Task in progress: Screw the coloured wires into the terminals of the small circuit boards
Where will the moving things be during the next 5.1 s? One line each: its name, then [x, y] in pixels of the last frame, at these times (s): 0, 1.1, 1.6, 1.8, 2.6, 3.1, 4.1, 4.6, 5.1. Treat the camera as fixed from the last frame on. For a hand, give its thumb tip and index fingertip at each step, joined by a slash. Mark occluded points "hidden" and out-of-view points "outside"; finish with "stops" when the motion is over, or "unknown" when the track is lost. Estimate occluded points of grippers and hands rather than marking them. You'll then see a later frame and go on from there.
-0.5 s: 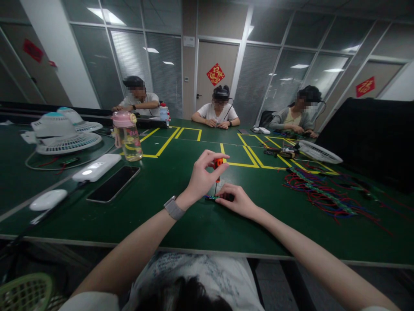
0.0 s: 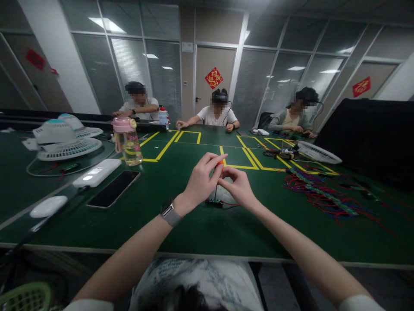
left hand: [222, 167]/[230, 156] [146, 186]/[133, 179] [155, 191]/[145, 179] [154, 190]/[144, 180] [154, 192]/[144, 181] [154, 192]/[145, 181] [154, 183]/[152, 170] [203, 177]/[212, 171] [164, 159]/[158, 154]

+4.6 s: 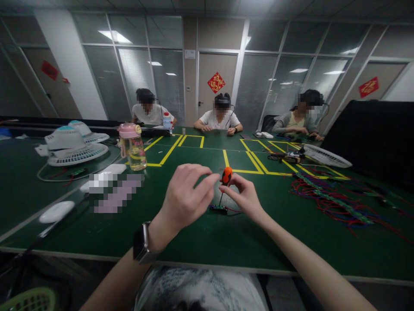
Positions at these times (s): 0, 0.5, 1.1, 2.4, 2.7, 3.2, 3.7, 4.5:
left hand: [208, 184]/[217, 178] [168, 164]/[162, 159] [165, 176]/[157, 172] [164, 176]/[155, 171] [160, 176]/[153, 173] [161, 176]/[151, 174] [156, 177]/[148, 174] [231, 172]/[239, 170]
right hand: [220, 188]/[224, 187] [220, 188]/[223, 188] [221, 189]/[221, 187] [221, 190]/[223, 188] [221, 189]/[222, 187] [221, 189]/[222, 186] [221, 189]/[222, 186] [216, 203]/[218, 198]

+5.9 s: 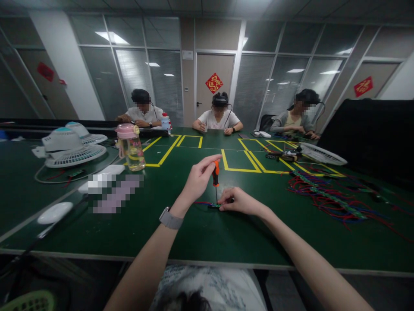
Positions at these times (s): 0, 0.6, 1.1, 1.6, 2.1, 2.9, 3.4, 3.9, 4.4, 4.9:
left hand: [217, 163]/[224, 158] [222, 169]/[225, 163] [222, 168]/[224, 162] [219, 168]/[223, 162] [219, 168]/[223, 163] [221, 170]/[222, 163] [221, 171]/[221, 163] [223, 172]/[224, 164] [220, 170]/[222, 160] [215, 167]/[219, 156]

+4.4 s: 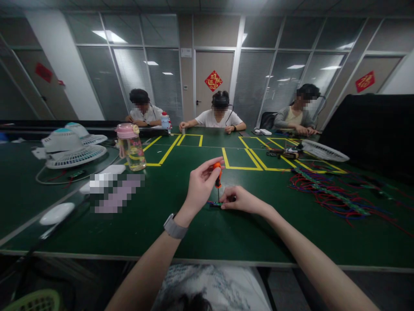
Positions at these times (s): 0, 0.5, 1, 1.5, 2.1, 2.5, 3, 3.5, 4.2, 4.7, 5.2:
left hand: [221, 168]/[223, 158] [216, 165]/[220, 155] [212, 163]/[218, 156] [213, 166]/[221, 156] [215, 166]/[222, 154] [218, 168]/[224, 160] stops

